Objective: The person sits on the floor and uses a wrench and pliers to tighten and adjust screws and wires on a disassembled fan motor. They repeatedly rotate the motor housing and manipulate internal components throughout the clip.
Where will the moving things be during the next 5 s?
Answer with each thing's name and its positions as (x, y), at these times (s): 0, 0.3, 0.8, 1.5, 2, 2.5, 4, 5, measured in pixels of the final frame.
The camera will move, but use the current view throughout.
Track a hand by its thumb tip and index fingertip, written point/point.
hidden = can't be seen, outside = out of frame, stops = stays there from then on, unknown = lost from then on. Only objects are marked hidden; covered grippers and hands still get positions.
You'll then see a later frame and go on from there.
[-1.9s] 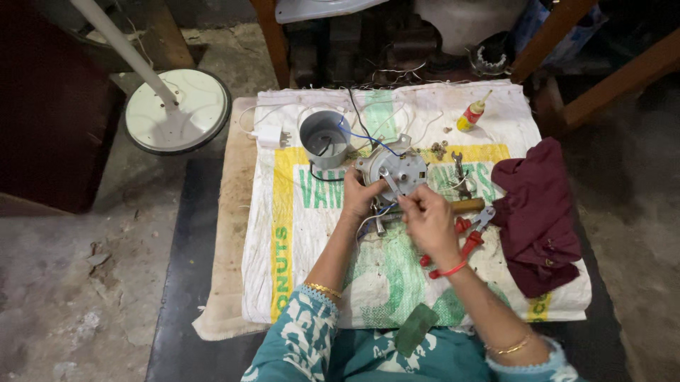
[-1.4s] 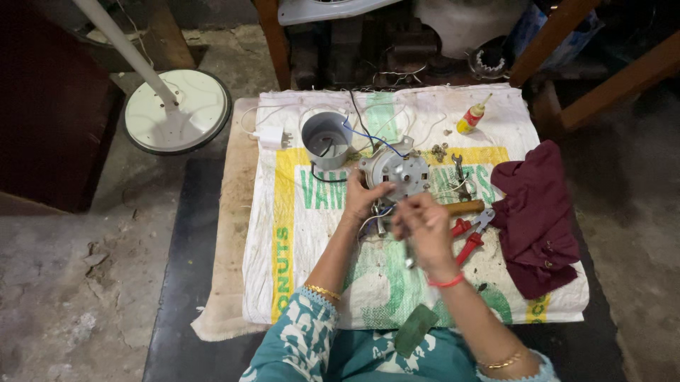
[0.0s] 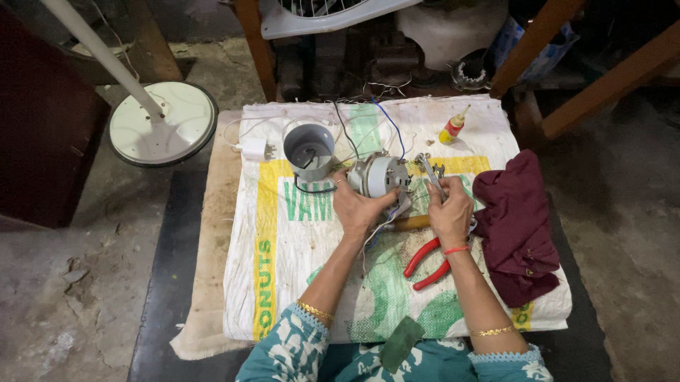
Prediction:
long silver ring wrench: (445, 194) (438, 198) (429, 187) (430, 182) (425, 193) (388, 228) (400, 224) (402, 217)
left hand: (397, 189)/(348, 172) (393, 193)/(348, 174) (388, 199)/(346, 172) (389, 200)/(348, 175) (387, 198)/(347, 175) (384, 197)/(347, 178) (379, 198)/(348, 178) (384, 195)/(345, 174)
right hand: (431, 184)/(440, 185) (425, 191)/(429, 188) (408, 185)/(408, 183) (410, 182)/(409, 181) (403, 188)/(406, 191) (382, 221)/(383, 228) (388, 202)/(387, 213) (399, 208)/(393, 212)

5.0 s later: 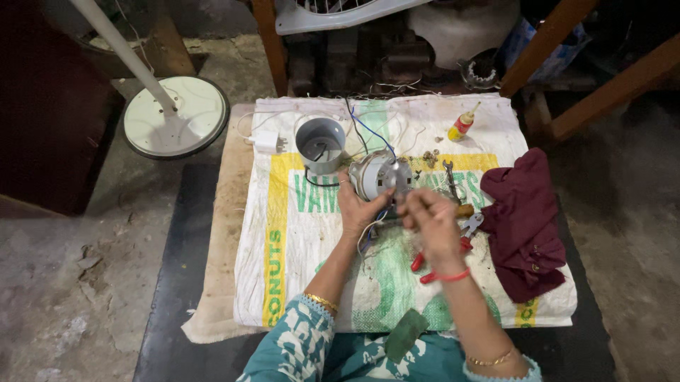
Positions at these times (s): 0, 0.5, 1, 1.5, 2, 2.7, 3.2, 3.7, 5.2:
long silver ring wrench: (409, 210) (442, 176) (425, 164) (428, 173) (390, 222) (448, 187) (447, 166) (451, 168) (384, 244)
left hand: (392, 188)/(353, 167) (394, 191)/(357, 170) (393, 190)/(356, 168) (391, 191)/(357, 171) (389, 190)/(354, 172) (382, 192)/(350, 168) (379, 194)/(351, 169) (380, 192)/(352, 169) (365, 189)/(353, 172)
right hand: (407, 201)/(400, 205) (419, 175)/(417, 174) (407, 169)/(407, 166) (410, 170)/(420, 175) (385, 198)/(389, 206) (433, 190)/(433, 187) (430, 180)/(429, 174) (432, 181)/(428, 176) (385, 230)/(379, 228)

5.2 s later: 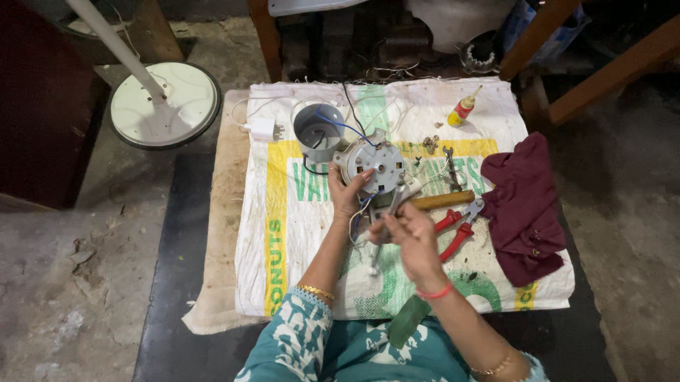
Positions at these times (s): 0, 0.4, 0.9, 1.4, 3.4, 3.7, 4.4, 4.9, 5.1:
grey fan motor with wires: (373, 167) (376, 171) (376, 172) (377, 171) (391, 172) (391, 162) (377, 170) stops
long silver ring wrench: (386, 228) (421, 155) (414, 141) (412, 139) (343, 130) (365, 172) (447, 149) (446, 131) (440, 120)
left hand: (365, 174)/(352, 157) (375, 177)/(354, 155) (377, 178)/(356, 156) (378, 178)/(356, 157) (328, 156)/(334, 134) (374, 167)/(363, 145) (361, 176)/(354, 154) (364, 176)/(357, 156) (366, 179)/(358, 155)
right hand: (387, 214)/(381, 212) (399, 156)/(396, 153) (395, 150)/(393, 144) (395, 149)/(404, 140) (361, 144)/(349, 133) (372, 170)/(360, 168) (421, 147)/(420, 143) (423, 141)/(421, 136) (421, 135)/(418, 130)

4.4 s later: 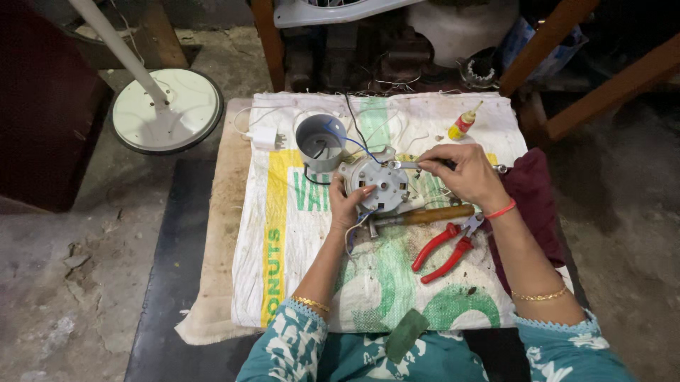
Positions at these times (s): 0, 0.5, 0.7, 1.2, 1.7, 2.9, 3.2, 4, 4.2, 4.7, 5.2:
grey fan motor with wires: (377, 185) (377, 184) (377, 187) (377, 184) (375, 184) (370, 179) (368, 178) (368, 167) stops
long silver ring wrench: (448, 167) (447, 149) (441, 138) (442, 163) (424, 196) (436, 134) (422, 182) (388, 223) (383, 221) (399, 220) (433, 180)
left hand: (361, 190)/(355, 168) (365, 190)/(358, 170) (366, 194)/(359, 169) (363, 190)/(357, 165) (359, 189)/(355, 171) (356, 185)/(353, 174) (353, 182)/(349, 174) (354, 173)/(349, 171) (354, 170)/(358, 168) stops
right hand: (423, 164)/(422, 160) (424, 158)/(422, 153) (422, 152)/(419, 147) (422, 160)/(424, 162) (411, 181)/(413, 182) (411, 142)/(416, 139) (402, 165)/(407, 167) (377, 218)/(370, 204) (376, 219)/(368, 204) (372, 215)/(376, 207) (398, 188)/(395, 177)

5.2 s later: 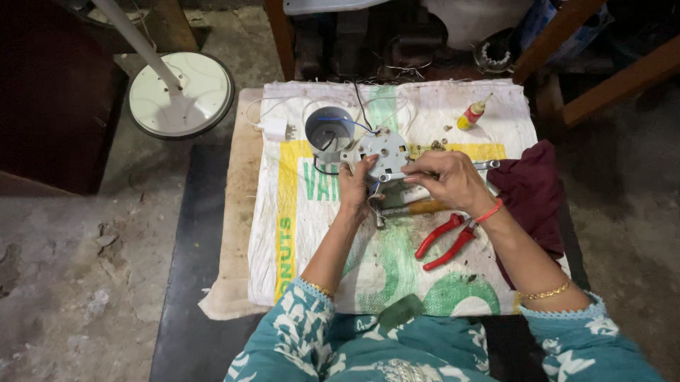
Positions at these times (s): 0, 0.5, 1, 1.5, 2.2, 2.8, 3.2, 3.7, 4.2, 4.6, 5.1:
grey fan motor with wires: (381, 157) (387, 165) (387, 166) (386, 163) (386, 164) (388, 167) (385, 169) (386, 168) (383, 168) stops
long silver ring wrench: (441, 174) (444, 161) (436, 160) (432, 189) (438, 197) (439, 169) (434, 163) (436, 194) (388, 242) (455, 160) (446, 130)
left hand: (366, 158)/(365, 159) (376, 163)/(370, 163) (379, 164)/(372, 162) (370, 162)/(368, 160) (372, 163)/(364, 162) (378, 167)/(370, 161) (378, 168)/(371, 160) (373, 167)/(367, 163) (373, 175)/(364, 165) (364, 172)/(362, 166) (371, 174)/(365, 162)
right hand: (407, 181)/(404, 170) (414, 177)/(412, 167) (414, 178)/(412, 169) (409, 186)/(408, 176) (414, 192)/(414, 182) (413, 186)/(410, 176) (412, 184)/(406, 174) (410, 195)/(407, 183) (384, 220)/(384, 225) (430, 152)/(432, 153) (414, 142)/(419, 138)

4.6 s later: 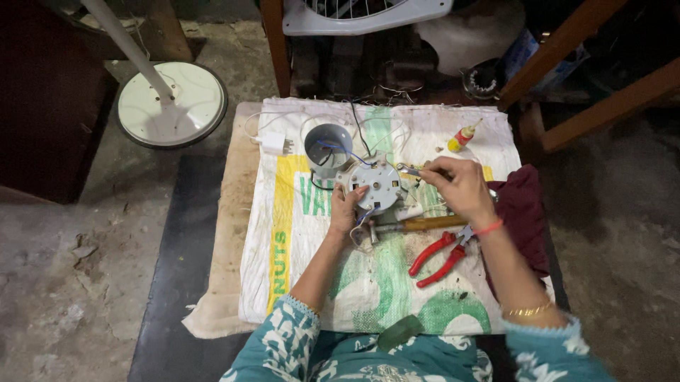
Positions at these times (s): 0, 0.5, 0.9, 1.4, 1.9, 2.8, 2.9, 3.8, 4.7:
long silver ring wrench: (446, 180) (438, 152) (438, 160) (426, 195) (416, 208) (414, 176) (415, 174) (412, 199) (425, 185)
right hand: (423, 172)/(424, 173) (407, 162)/(412, 158) (407, 166)/(416, 168) (403, 178)/(408, 185) (402, 190)/(405, 188) (385, 180)/(381, 172) (385, 181)/(381, 173) (384, 186)/(381, 182) (394, 188)/(392, 179)

